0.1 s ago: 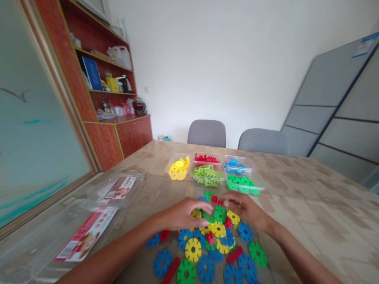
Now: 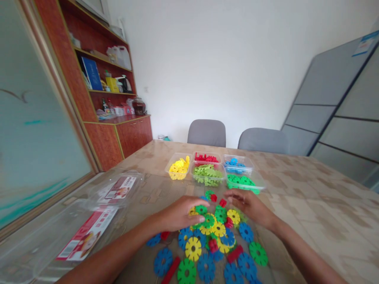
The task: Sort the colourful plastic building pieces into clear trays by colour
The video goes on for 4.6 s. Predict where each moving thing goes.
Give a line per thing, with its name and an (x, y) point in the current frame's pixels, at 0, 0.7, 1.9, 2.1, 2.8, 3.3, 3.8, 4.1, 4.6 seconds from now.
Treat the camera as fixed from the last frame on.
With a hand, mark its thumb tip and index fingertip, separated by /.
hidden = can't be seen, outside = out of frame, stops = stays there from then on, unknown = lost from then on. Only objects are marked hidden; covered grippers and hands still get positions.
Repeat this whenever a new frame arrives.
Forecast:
yellow snowflake disc: (193, 248) (193, 248) (193, 248) (192, 253) (211, 233) (189, 184) hidden hidden hidden
yellow snowflake disc: (219, 230) (219, 230) (217, 228) (215, 231) (211, 230) (188, 184) hidden hidden hidden
left hand: (204, 219)/(211, 207) (196, 228)/(201, 212) (200, 237)/(203, 232) (192, 258)/(197, 253) (204, 235)/(204, 227) (188, 184)/(185, 180) (178, 158)/(179, 161) (179, 176)/(179, 175) (183, 222)/(186, 207)
right hand: (228, 199)/(223, 200) (235, 212)/(237, 212) (215, 227)/(221, 224) (213, 232)/(221, 228) (215, 236)/(215, 225) (213, 223)/(214, 220) (215, 229)/(214, 229) (218, 217)/(216, 219) (232, 213)/(227, 214)

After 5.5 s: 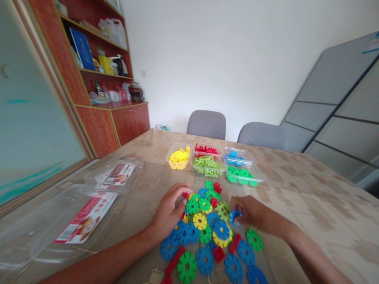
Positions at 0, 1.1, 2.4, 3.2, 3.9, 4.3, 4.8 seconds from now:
bunch of blue snowflake discs: (246, 252) (249, 261) (260, 272) (260, 262) (232, 241) (241, 161) hidden
blue snowflake disc: (205, 260) (208, 261) (239, 277) (232, 262) (227, 237) (241, 161) hidden
left hand: (185, 200)/(193, 195) (207, 283)/(206, 271) outside (229, 270)/(232, 256) (222, 241)/(221, 225) (214, 208)/(210, 206) (195, 185)/(195, 186)
right hand: (240, 222)/(236, 218) (255, 271)/(247, 253) outside/(256, 263) (266, 274)/(257, 261) (238, 242)/(232, 229) (241, 156)/(241, 158) (248, 165)/(248, 166)

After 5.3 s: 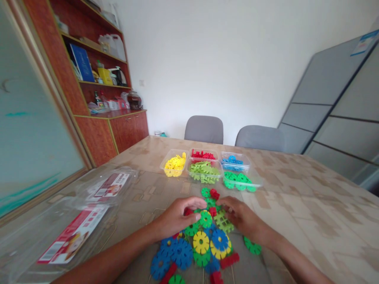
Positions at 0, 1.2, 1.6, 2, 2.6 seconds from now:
lime green lattice piece: (224, 221) (225, 231) (231, 230) (221, 177) (217, 167)
left hand: (200, 215)/(206, 206) (191, 202)/(198, 194) (191, 202)/(199, 194) (187, 195)/(194, 192) (184, 191)/(189, 187)
right hand: (225, 212)/(217, 206) (235, 244)/(222, 225) (245, 244)/(232, 227) (223, 184)/(221, 176) (220, 173)/(218, 166)

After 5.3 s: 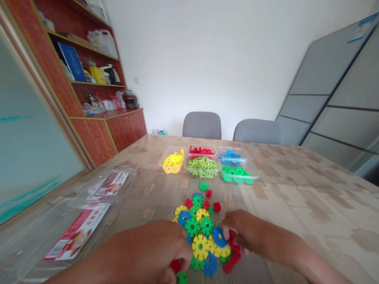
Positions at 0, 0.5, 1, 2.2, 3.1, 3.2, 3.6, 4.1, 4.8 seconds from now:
bunch of red connector pieces: (233, 241) (233, 243) (200, 231) (188, 155) hidden hidden hidden hidden hidden
blue snowflake disc: (220, 237) (220, 237) (220, 237) (220, 237) (220, 237) (220, 237) (220, 237) (215, 225) (213, 220)
bunch of blue snowflake discs: (181, 244) (181, 244) (181, 244) (181, 244) (181, 244) (181, 244) (181, 244) (182, 236) (163, 246)
right hand: (240, 243)/(232, 249) (237, 261)/(228, 251) (236, 263)/(228, 260) (230, 207)/(224, 209) (230, 209)/(219, 206) (229, 213)/(217, 210) (224, 214)/(223, 218) (218, 235)/(215, 224) (217, 222)/(219, 227)

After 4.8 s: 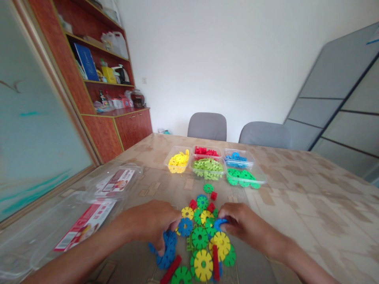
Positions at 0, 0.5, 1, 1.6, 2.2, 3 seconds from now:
blue snowflake disc: (220, 224) (196, 227) (189, 226) (188, 221) (189, 206) (199, 195)
bunch of blue snowflake discs: (166, 246) (168, 244) (168, 229) (173, 223) (187, 207) (199, 195)
left hand: (159, 258)/(171, 235) (164, 250)/(170, 235) (166, 232)/(168, 228) (174, 226)/(174, 222) (192, 200)/(185, 200) (189, 189)/(190, 185)
right hand: (222, 226)/(224, 231) (199, 230)/(196, 230) (190, 233)/(184, 218) (189, 223)/(191, 220) (186, 215)/(192, 205) (197, 198)/(202, 195)

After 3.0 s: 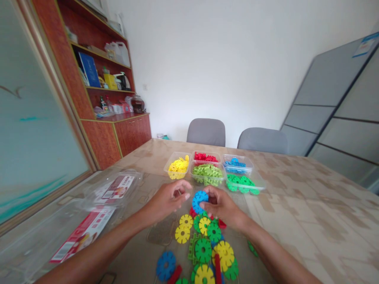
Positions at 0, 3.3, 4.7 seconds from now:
green snowflake disc: (253, 248) (251, 246) (232, 226)
left hand: (189, 195)/(191, 191) (191, 222)/(202, 215) (190, 217)/(189, 219)
right hand: (198, 204)/(203, 202) (266, 255)/(248, 243) (229, 228)/(237, 233)

